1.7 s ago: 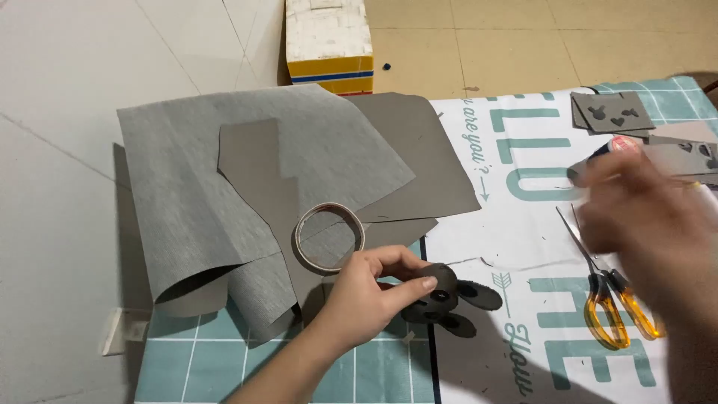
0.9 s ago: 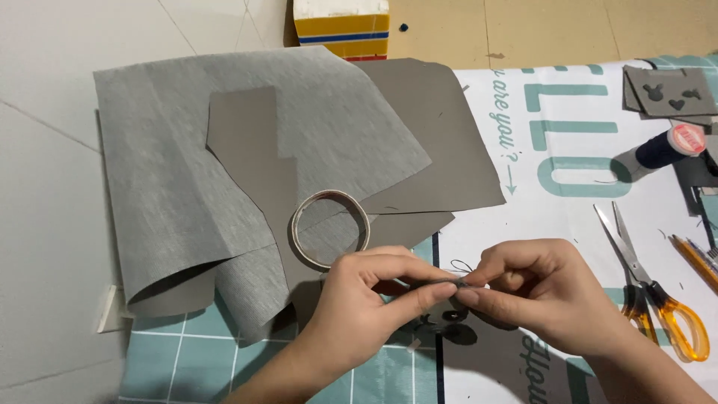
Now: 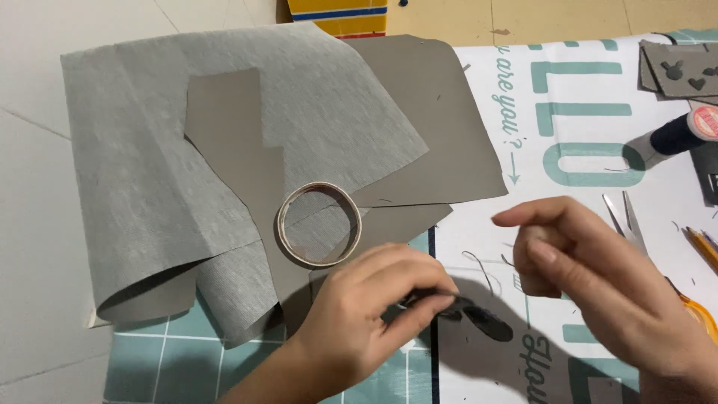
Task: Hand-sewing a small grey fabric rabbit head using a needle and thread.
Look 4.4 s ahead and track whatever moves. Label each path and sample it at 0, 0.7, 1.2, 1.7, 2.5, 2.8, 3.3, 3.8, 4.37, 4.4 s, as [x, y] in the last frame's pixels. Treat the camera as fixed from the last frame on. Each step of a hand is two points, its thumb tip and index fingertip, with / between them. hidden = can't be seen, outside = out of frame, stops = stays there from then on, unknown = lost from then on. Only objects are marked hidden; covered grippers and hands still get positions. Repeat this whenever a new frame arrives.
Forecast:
grey fabric rabbit head: [443, 303] [464, 286] [462, 283] [464, 290] [445, 339] [437, 344] [427, 345] [431, 348] [413, 372] [415, 374]
sewing needle with dark thread: [505, 263] [481, 318] [479, 315] [480, 315] [467, 293] [459, 293] [449, 287] [450, 290] [515, 249] [512, 253]
left hand: [447, 296]/[449, 294] [436, 343]/[460, 308] [437, 347]/[461, 306] [435, 312]/[461, 307] [446, 300]/[444, 302] [443, 302]/[444, 301] [437, 297]/[436, 294] [444, 294]/[438, 294] [434, 314]/[430, 311] [439, 321]/[434, 317]
right hand: [542, 241]/[498, 224] [538, 272]/[497, 300] [529, 266]/[496, 294] [531, 259]/[492, 295] [482, 278]/[474, 285] [473, 282]/[466, 291] [462, 283]/[452, 287] [481, 311]/[449, 276] [593, 184]/[597, 227] [579, 184]/[592, 224]

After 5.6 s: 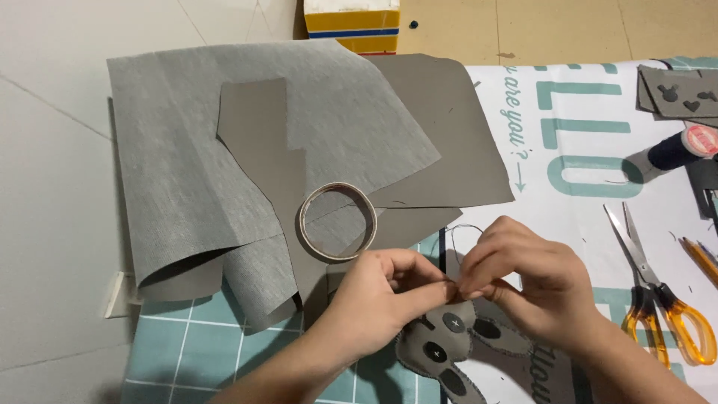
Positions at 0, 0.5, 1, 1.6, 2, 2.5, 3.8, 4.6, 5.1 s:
grey fabric rabbit head: [440, 337] [433, 336] [432, 345] [456, 304] [472, 268] [470, 266] [460, 291] [462, 268] [464, 263]
sewing needle with dark thread: [458, 287] [596, 234] [573, 247] [546, 263] [512, 303] [497, 303] [476, 296] [498, 318] [496, 306]
left hand: [458, 289]/[449, 294] [450, 293]/[445, 293] [452, 303]/[449, 302] [462, 298]/[467, 291] [452, 298]/[474, 299] [448, 288]/[473, 297] [458, 284]/[459, 272] [461, 297]/[477, 306] [458, 296]/[478, 294]
right hand: [467, 285]/[468, 297] [699, 172]/[690, 166] [705, 195]/[710, 201] [602, 230]/[593, 221] [537, 263]/[526, 282] [529, 274]/[511, 290] [501, 275]/[497, 292] [539, 291]/[507, 312] [539, 285]/[502, 299]

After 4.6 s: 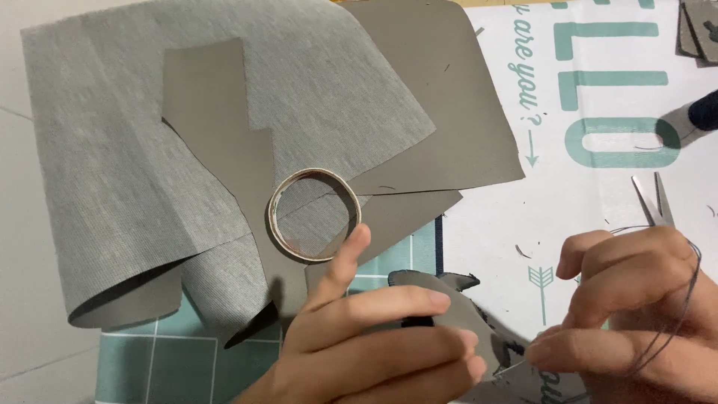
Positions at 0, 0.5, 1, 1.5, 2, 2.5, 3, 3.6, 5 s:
grey fabric rabbit head: [460, 316] [463, 318] [454, 384] [436, 380] [447, 382] [437, 364] [441, 364] [445, 374] [459, 354]
sewing needle with dark thread: [509, 367] [507, 352] [486, 330] [469, 316] [469, 321] [460, 304] [449, 308] hidden hidden
left hand: [459, 365]/[481, 374] [453, 382]/[484, 359] [460, 339]/[462, 333] [451, 326]/[447, 316] [461, 326]/[452, 319] [451, 308]/[444, 305] [452, 310]/[442, 303] [458, 315]/[445, 314] [473, 362]/[470, 354]
right hand: [567, 336]/[521, 355] [568, 331]/[515, 338] [513, 303]/[505, 321] [487, 319]/[484, 321] [481, 303]/[483, 318] [470, 302]/[468, 303] [466, 311]/[462, 313] [508, 322]/[496, 349] outside

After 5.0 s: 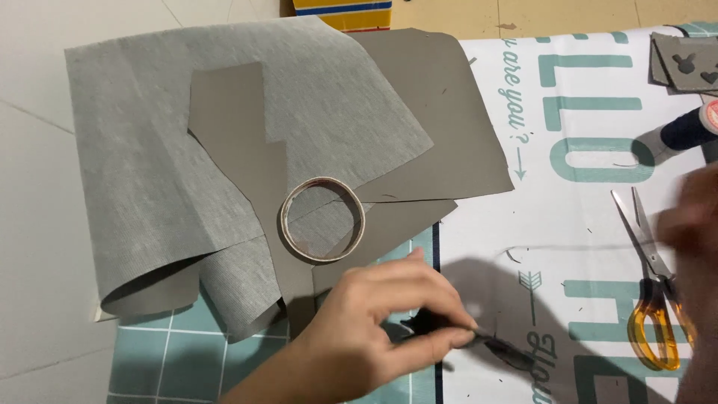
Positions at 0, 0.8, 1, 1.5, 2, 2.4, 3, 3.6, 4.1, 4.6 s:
grey fabric rabbit head: [454, 331] [464, 304] [464, 304] [464, 305] [449, 347] [442, 371] [430, 362] stops
sewing needle with dark thread: hidden [498, 347] [498, 343] [493, 340] [473, 321] [467, 325] [453, 302] [448, 300] [447, 298] [449, 310]
left hand: [466, 338]/[464, 330] [450, 339]/[471, 340] [453, 336]/[467, 347] [461, 324]/[455, 347] [454, 326]/[443, 326] [451, 329]/[450, 326] [444, 310]/[442, 307] [444, 310]/[438, 309] [441, 306]/[437, 300] [449, 307]/[441, 307]
right hand: [705, 213]/[710, 214] [549, 340]/[509, 322] [549, 314]/[510, 322] [558, 312]/[503, 322] [518, 294]/[489, 313] [488, 306]/[477, 320] [466, 300]/[455, 301] [463, 286]/[459, 302] [456, 293]/[455, 301] [471, 328]/[454, 299]

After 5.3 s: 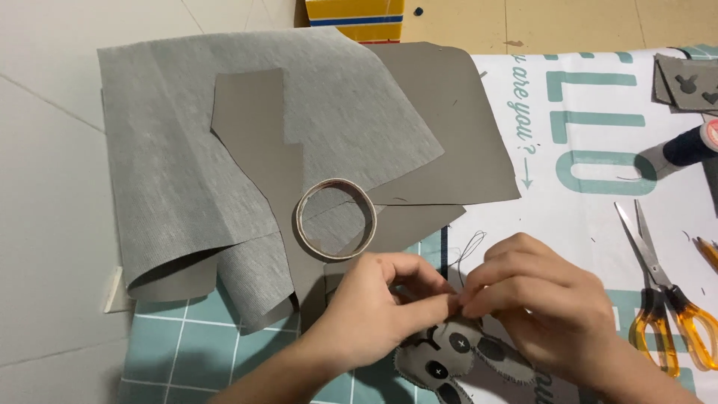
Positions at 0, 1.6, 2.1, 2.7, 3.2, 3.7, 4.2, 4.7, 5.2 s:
grey fabric rabbit head: [445, 350] [441, 364] [452, 328] [462, 278] [443, 290] [461, 335] [460, 333] [459, 347] [460, 354]
left hand: [460, 304]/[449, 304] [461, 329]/[459, 327] [466, 318]/[466, 317] [465, 302]/[458, 260] [465, 295]/[460, 294] [492, 365]/[486, 344] [488, 360]/[480, 339] [489, 380]/[484, 352] [495, 385]/[472, 367]
right hand: [486, 289]/[473, 313] [666, 259]/[654, 255] [477, 331]/[482, 330] [509, 277]/[509, 275] [488, 270]/[481, 256] [492, 326]/[485, 327] [489, 330]/[484, 332] [500, 353]/[493, 364] [494, 359]/[508, 351]

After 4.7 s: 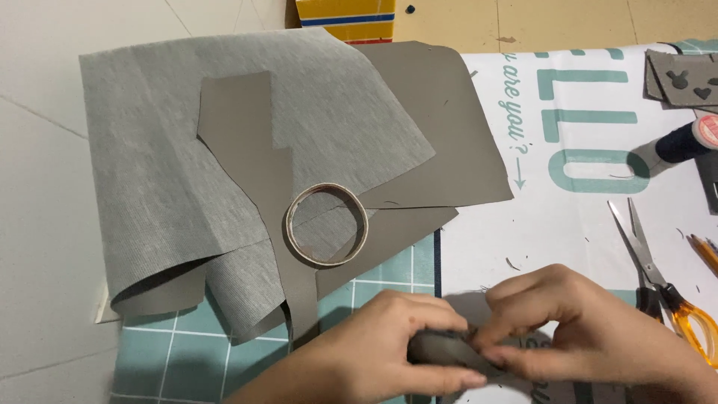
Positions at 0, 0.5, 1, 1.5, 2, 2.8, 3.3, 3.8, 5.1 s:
grey fabric rabbit head: [449, 350] [450, 357] [446, 326] [439, 314] [440, 303] [437, 294] [444, 332] [447, 338] [462, 284]
left hand: [478, 384]/[475, 353] [484, 388]/[462, 370] [473, 347]/[472, 327] [464, 322]/[464, 307] [460, 309]/[466, 288] [450, 287]/[461, 276] [455, 316]/[455, 305] [448, 312]/[449, 312] [448, 325]/[470, 312]
right hand: [489, 355]/[483, 366] [484, 361]/[497, 353] [510, 333]/[466, 334] [474, 332]/[454, 324] [472, 327]/[454, 286] [471, 295]/[476, 276] [465, 308]/[476, 320] [465, 310]/[470, 321] [525, 305]/[495, 308]

